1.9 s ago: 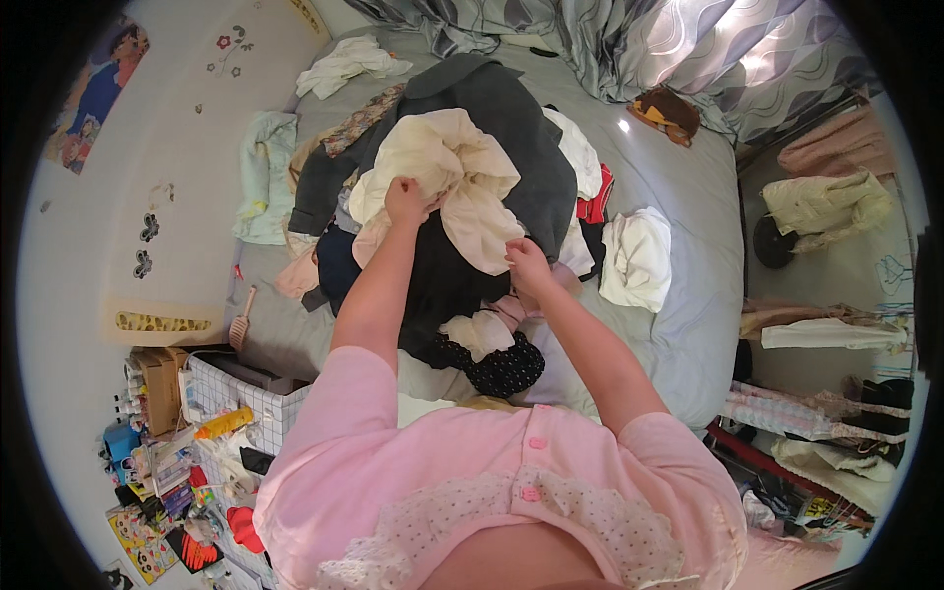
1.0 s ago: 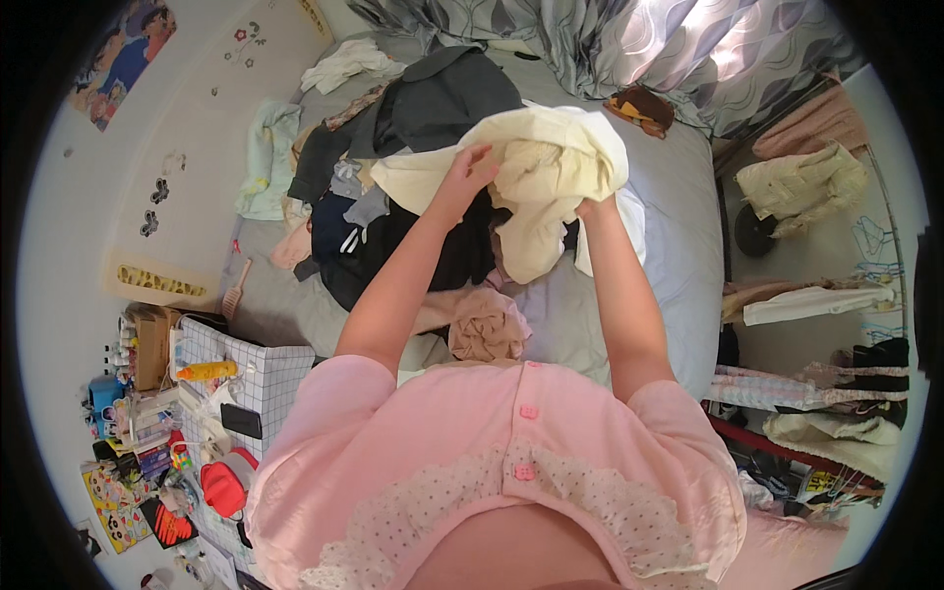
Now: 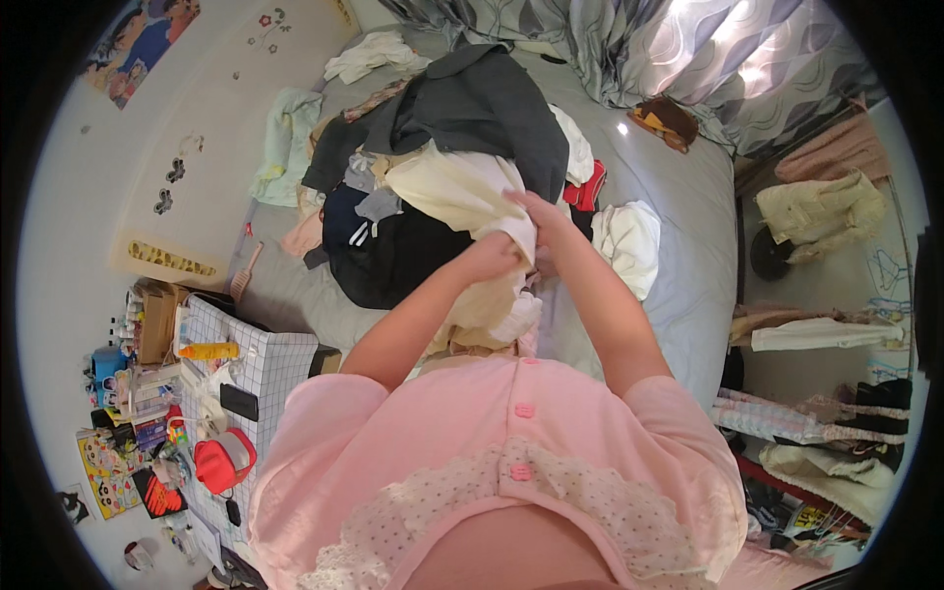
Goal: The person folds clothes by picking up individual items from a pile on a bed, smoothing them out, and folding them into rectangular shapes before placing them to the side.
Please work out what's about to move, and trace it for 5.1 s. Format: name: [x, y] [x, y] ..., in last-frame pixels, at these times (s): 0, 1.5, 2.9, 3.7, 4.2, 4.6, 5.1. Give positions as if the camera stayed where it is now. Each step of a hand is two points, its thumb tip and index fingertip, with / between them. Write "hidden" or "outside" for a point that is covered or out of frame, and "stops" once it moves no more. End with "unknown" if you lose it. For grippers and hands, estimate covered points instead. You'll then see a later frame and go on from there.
cream trousers: [475, 214] [587, 200] [557, 256] [580, 222] [554, 245] [542, 238] [553, 246]
left hand: [518, 252]/[529, 227] [579, 253]/[575, 224] [554, 223]/[568, 222] [531, 193]/[564, 181] [569, 246]/[564, 213] [536, 247]/[545, 237] [522, 229]/[528, 219]
right hand: [510, 195]/[498, 202] [673, 135]/[646, 114] [601, 221]/[587, 209] [556, 214]/[584, 182] [580, 246]/[580, 230] [563, 266]/[568, 254] [603, 263]/[603, 253]

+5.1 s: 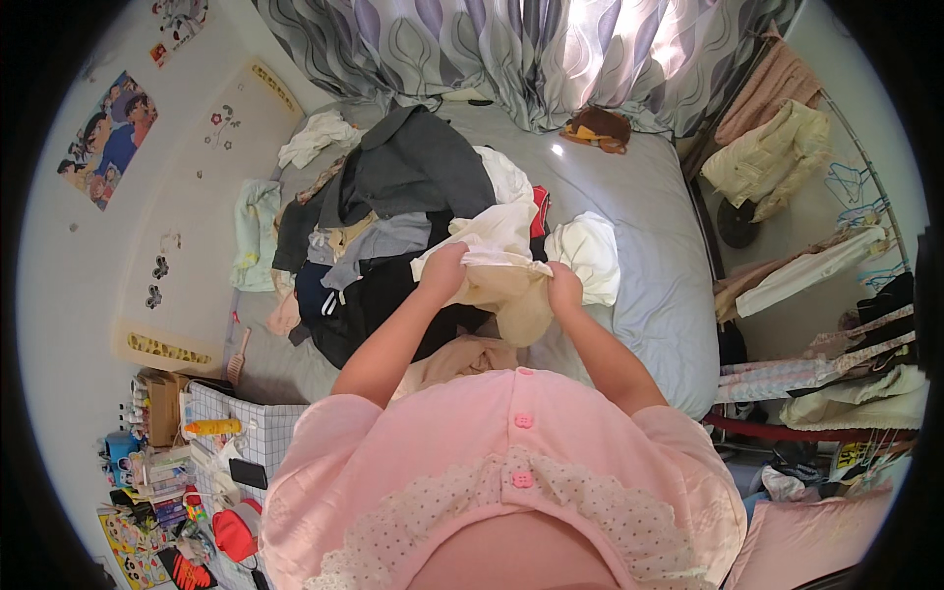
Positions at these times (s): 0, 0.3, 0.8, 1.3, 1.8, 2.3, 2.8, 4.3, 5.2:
cream trousers: [496, 273] [503, 280] [493, 276] [490, 273] [501, 275] [502, 256] [511, 151] [452, 243] [475, 240]
left hand: [461, 264]/[465, 254] [466, 272]/[467, 256] [420, 243]/[430, 238] [420, 234]/[423, 226] [424, 277]/[426, 262] [431, 219]/[445, 213] [388, 119]/[359, 87] [396, 255]/[389, 256] [399, 230]/[404, 239]
right hand: [551, 277]/[548, 268] [549, 272]/[552, 267] [561, 273]/[561, 268] [572, 254]/[578, 258] [600, 262]/[604, 257] [588, 218]/[571, 214] [699, 132]/[682, 105] [521, 270]/[522, 268] [590, 225]/[576, 225]

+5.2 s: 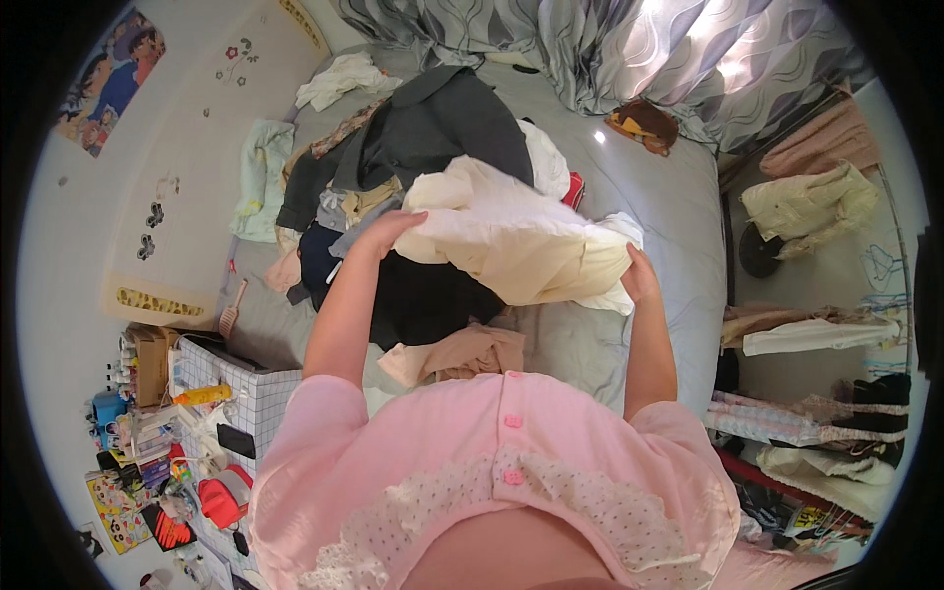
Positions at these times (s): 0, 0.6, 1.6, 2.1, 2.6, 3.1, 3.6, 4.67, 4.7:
cream trousers: [509, 236] [608, 218] [559, 282] [553, 286] [563, 295] [560, 312] [552, 315] [559, 302] [569, 295]
left hand: [427, 213]/[429, 221] [409, 75]/[434, 80] [444, 184]/[456, 160] [429, 189]/[432, 183] [442, 197]/[448, 190] [554, 270]/[573, 245] [524, 261]/[517, 256] [503, 238]/[499, 222] [509, 225]/[500, 206]
right hand: [633, 243]/[616, 237] [804, 204]/[791, 189] [726, 252]/[720, 238] [704, 257]/[702, 259] [711, 276]/[718, 264] [649, 265]/[637, 257] [643, 281]/[639, 277] [636, 261]/[645, 252] [643, 250]/[652, 241]

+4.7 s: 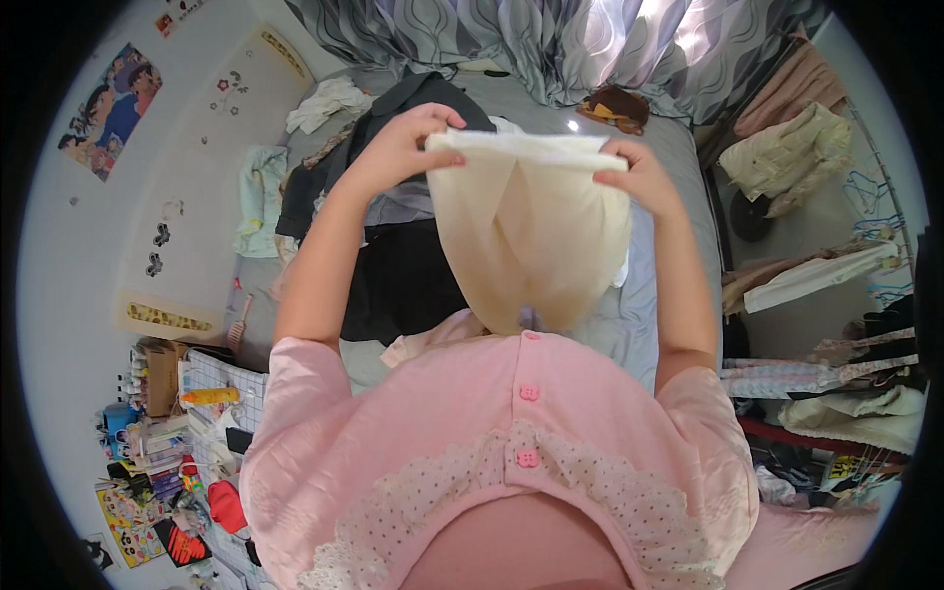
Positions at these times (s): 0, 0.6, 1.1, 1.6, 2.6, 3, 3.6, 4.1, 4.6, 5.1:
cream trousers: [528, 224] [566, 173] [550, 209] [496, 266] [487, 257] [490, 261] [493, 262] [498, 254] [486, 263] [489, 249]
left hand: [459, 162]/[451, 151] [496, 61]/[496, 46] [475, 103]/[469, 84] [514, 197]/[525, 169] [491, 185]/[508, 167] [505, 192]/[519, 175] [496, 204]/[515, 186] [499, 181]/[508, 161] [521, 195]/[527, 176] [505, 169]/[501, 154]
right hand: [594, 180]/[601, 171] [653, 98]/[660, 80] [637, 144]/[636, 133] [595, 214]/[601, 188] [592, 210]/[555, 199] [544, 227]/[525, 215] [542, 245]/[558, 195] [557, 229]/[573, 219] [512, 269]/[521, 217] [544, 229]/[527, 230]

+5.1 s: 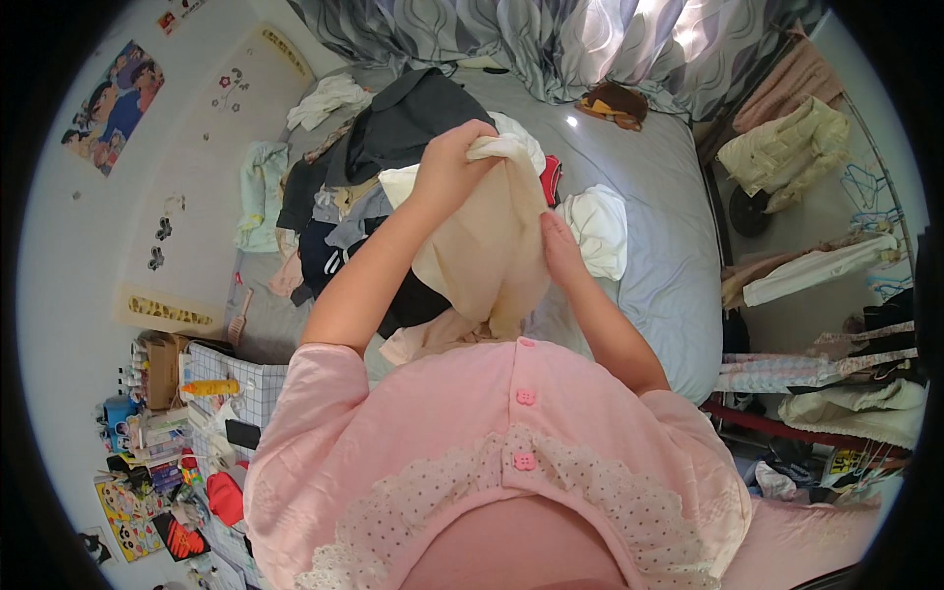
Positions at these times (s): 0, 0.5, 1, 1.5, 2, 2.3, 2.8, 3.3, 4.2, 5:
cream trousers: [484, 236] [491, 253] [522, 232] [547, 246] [595, 278] [585, 291] [589, 287] [597, 275] [612, 269] [628, 174]
left hand: [497, 156]/[493, 142] [518, 183]/[510, 166] [443, 181]/[439, 179] [460, 192]/[499, 182] [547, 257]/[552, 242] [592, 252]/[594, 232] [592, 263]/[602, 245] [620, 231]/[616, 216] [600, 256]/[613, 216] [597, 103]/[595, 95]
right hand: [538, 217]/[522, 219] [516, 252]/[502, 246] [565, 202]/[545, 207] [609, 241]/[582, 236] [639, 294]/[628, 266] [623, 303]/[610, 285] [629, 283]/[614, 243] [621, 264]/[611, 238] [634, 247]/[627, 228] [680, 113]/[677, 102]

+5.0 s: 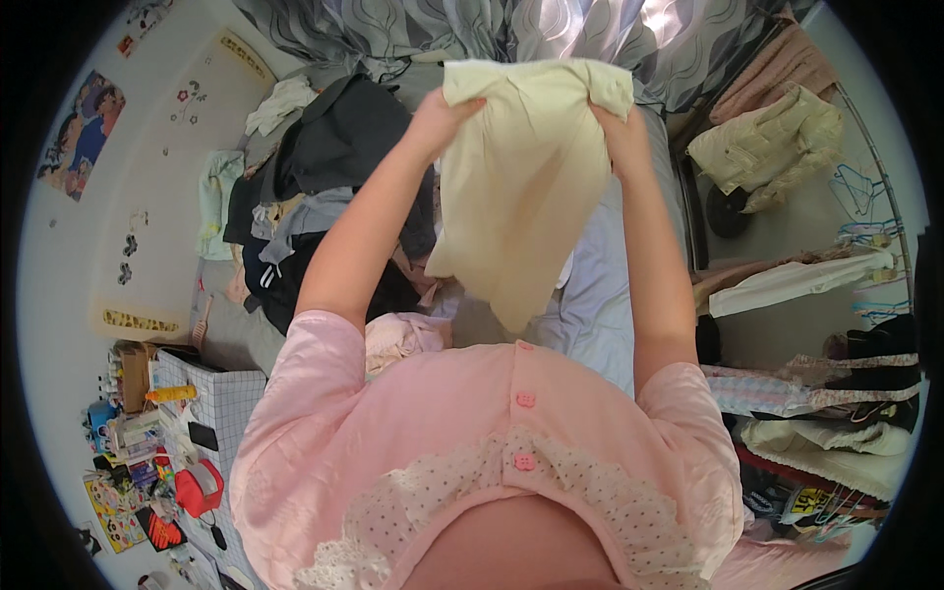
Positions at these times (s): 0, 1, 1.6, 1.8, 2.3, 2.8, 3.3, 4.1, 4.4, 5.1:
cream trousers: [524, 184] [503, 289] [495, 261] [501, 261] [496, 267] [497, 264] [493, 272] [536, 310] [519, 323] [509, 335]
left hand: [484, 103]/[486, 93] [451, 329]/[463, 313] [462, 253]/[465, 247] [467, 228]/[461, 225] [454, 299]/[440, 299] [475, 296]/[468, 298] [454, 277]/[468, 283] [505, 307]/[511, 302] [483, 343]/[475, 339] [441, 324]/[443, 321]
right hand: [591, 103]/[591, 89] [544, 344]/[540, 327] [529, 247]/[531, 240] [542, 236]/[562, 229] [521, 317]/[548, 325] [506, 301]/[505, 306] [511, 297]/[500, 298] [580, 334]/[567, 326] [552, 368]/[548, 364] [523, 330]/[522, 331]

